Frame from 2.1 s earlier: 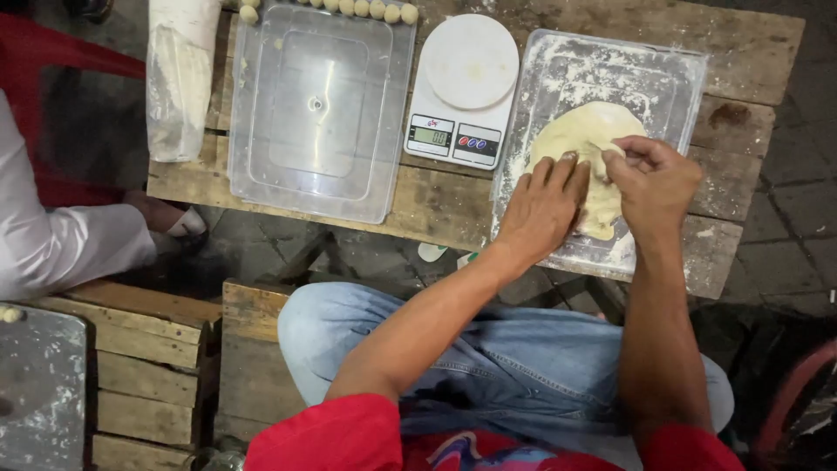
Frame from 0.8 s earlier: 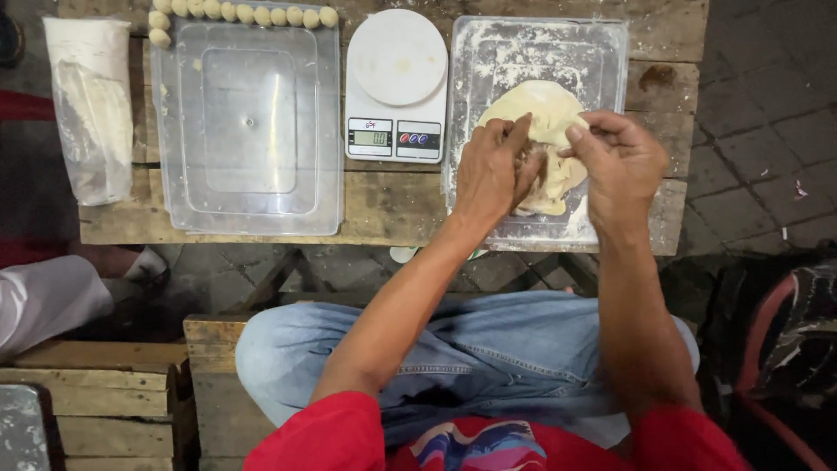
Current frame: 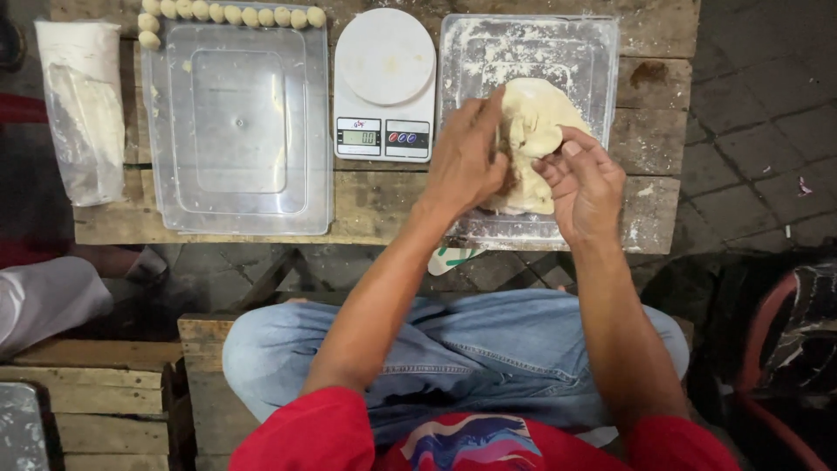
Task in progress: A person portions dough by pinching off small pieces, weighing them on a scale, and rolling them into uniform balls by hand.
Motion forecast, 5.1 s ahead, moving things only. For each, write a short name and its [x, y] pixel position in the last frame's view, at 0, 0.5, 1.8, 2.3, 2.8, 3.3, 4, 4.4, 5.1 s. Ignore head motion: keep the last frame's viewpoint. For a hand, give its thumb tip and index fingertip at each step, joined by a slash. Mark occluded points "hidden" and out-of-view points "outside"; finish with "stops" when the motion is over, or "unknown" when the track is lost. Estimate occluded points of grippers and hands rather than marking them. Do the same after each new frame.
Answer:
small dough piece: [541, 141] [483, 100] [383, 69] [398, 56] [411, 51] [495, 151] [516, 148] [529, 159] [513, 136]
left hand: [503, 147]/[502, 91] [484, 108]/[492, 90] [318, 48]/[324, 34] [386, 73]/[386, 35] [410, 58]/[405, 49] [494, 159]/[488, 149] [518, 154]/[514, 135] [521, 143]/[519, 158] [510, 138]/[509, 131]
right hand: [571, 147]/[564, 132] [588, 136]/[602, 103] [580, 135]/[583, 117] [575, 135]/[577, 119] [532, 150]/[533, 125] [502, 159]/[513, 149] [521, 158]/[526, 140] [532, 160]/[543, 144] [515, 160]/[517, 150]

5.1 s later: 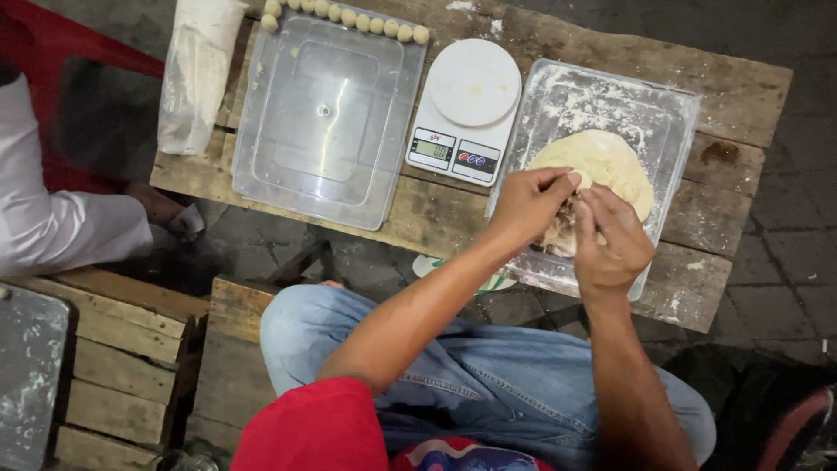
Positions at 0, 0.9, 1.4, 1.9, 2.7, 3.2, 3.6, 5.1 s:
small dough piece: [579, 181] [581, 221] [582, 244] hidden hidden hidden hidden hidden
left hand: [578, 181]/[576, 175] [607, 197]/[635, 223] [563, 157]/[628, 163] [531, 143]/[607, 126] [521, 150]/[590, 131] [529, 165]/[583, 151] [546, 236]/[546, 186] [532, 142]/[587, 129]
right hand: [580, 201]/[584, 192] [622, 235]/[627, 173] [581, 245]/[602, 182] [528, 262]/[556, 191] [525, 248]/[530, 178] [502, 256]/[512, 183] [537, 238]/[549, 173] [512, 226]/[524, 161]

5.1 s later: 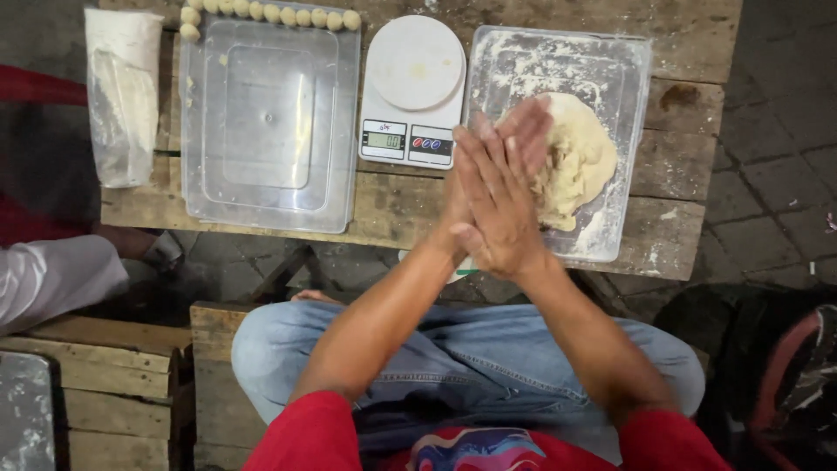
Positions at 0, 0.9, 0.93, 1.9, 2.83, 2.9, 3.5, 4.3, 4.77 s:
small dough piece: hidden [300, 41] [285, 39] [177, 54] [183, 54] stops
small dough piece: hidden hidden hidden hidden hidden hidden hidden [565, 154] [593, 148]
left hand: [474, 121]/[531, 96] [321, 43]/[314, 36] [304, 43]/[296, 35] [187, 62]/[162, 42] [504, 175]/[515, 147] [512, 183]/[528, 150] [510, 197]/[542, 158] [537, 205]/[550, 162] [539, 214]/[543, 169]
right hand: [465, 218]/[465, 146] [600, 133]/[587, 103] [600, 133]/[588, 104] [578, 127]/[575, 104] [544, 183]/[567, 142] [544, 179]/[561, 145] [546, 175]/[553, 151] [562, 162]/[569, 147] [596, 146]/[612, 132]

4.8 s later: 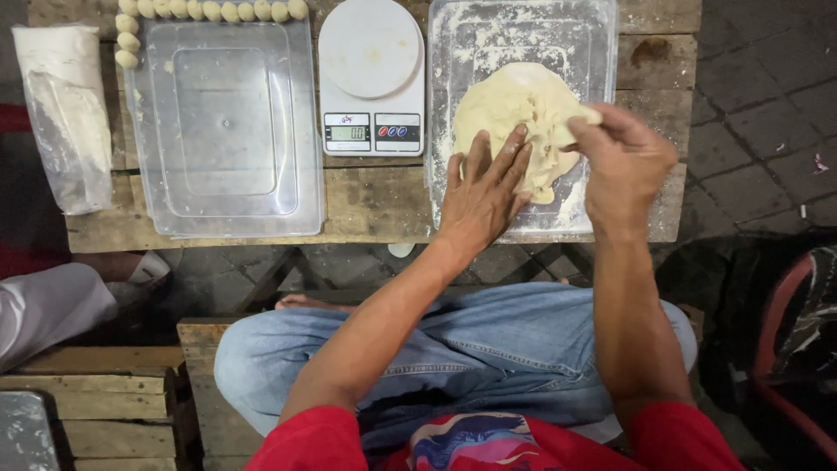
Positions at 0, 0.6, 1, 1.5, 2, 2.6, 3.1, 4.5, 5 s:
small dough piece: [577, 122] [526, 142] [535, 137] [538, 136] [562, 126] [532, 134] [447, 80] [385, 48] [373, 54]
left hand: [528, 195]/[528, 147] [520, 154]/[514, 124] [518, 160]/[515, 125] [520, 159]/[512, 145] [497, 151]/[500, 146] [520, 165]/[515, 126] [443, 94]/[435, 72] [373, 41]/[368, 43] [366, 37]/[368, 41]
right hand: [579, 119]/[596, 103] [527, 149]/[535, 129] [537, 138]/[545, 124] [537, 138]/[547, 126] [566, 127]/[574, 112] [537, 134]/[552, 127] [550, 137]/[547, 112] [559, 127]/[556, 115] [562, 125]/[559, 114]

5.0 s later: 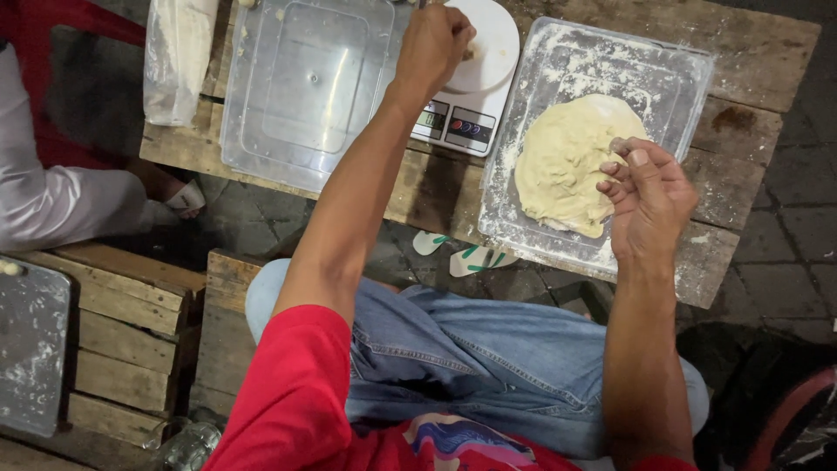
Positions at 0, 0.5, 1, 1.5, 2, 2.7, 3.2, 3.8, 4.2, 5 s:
small dough piece: [469, 50] [467, 54] [472, 51] [529, 75] [581, 153] [594, 154] [595, 164] [586, 156] hidden hidden
left hand: [469, 32]/[468, 37] [470, 12]/[455, 8] [472, 65]/[463, 39] [519, 77]/[526, 79] [578, 144]/[576, 149] [588, 155]/[581, 153] [591, 165]/[589, 145] [594, 145]/[577, 140] [572, 137]/[604, 133] [600, 166]/[641, 194]
right hand: [638, 155]/[636, 144] [650, 152]/[648, 142] [650, 153]/[648, 143] [600, 156]/[610, 139] [591, 169]/[604, 154] [588, 159]/[605, 153] [593, 175]/[609, 165] [604, 176]/[623, 170] [558, 178]/[573, 168] [617, 202]/[634, 126]

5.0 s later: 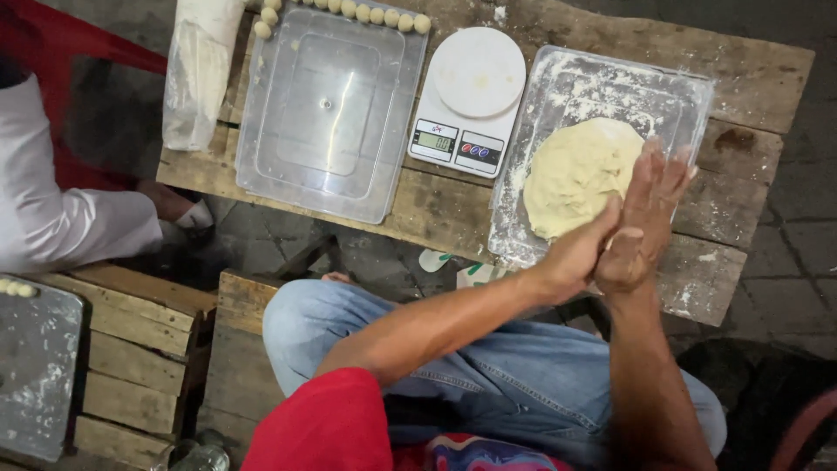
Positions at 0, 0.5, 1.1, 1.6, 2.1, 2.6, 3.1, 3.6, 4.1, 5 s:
small dough piece: hidden hidden hidden [566, 221] hidden hidden hidden hidden [549, 206] [341, 33]
left hand: [603, 195]/[643, 220] [604, 154]/[636, 165] [602, 212]/[620, 212] [566, 146]/[615, 152] [538, 168]/[586, 138] [572, 192]/[604, 196] [584, 178]/[619, 178] [551, 147]/[603, 150] [542, 139]/[585, 147] [351, 27]/[345, 20]
right hand: [621, 229]/[635, 159] [580, 243]/[594, 189] [596, 214]/[623, 154] [540, 241]/[578, 176] [519, 244]/[536, 182] [567, 195]/[588, 138] [595, 206]/[627, 147] [545, 224]/[563, 165] [591, 204]/[595, 136] [694, 190]/[657, 144]

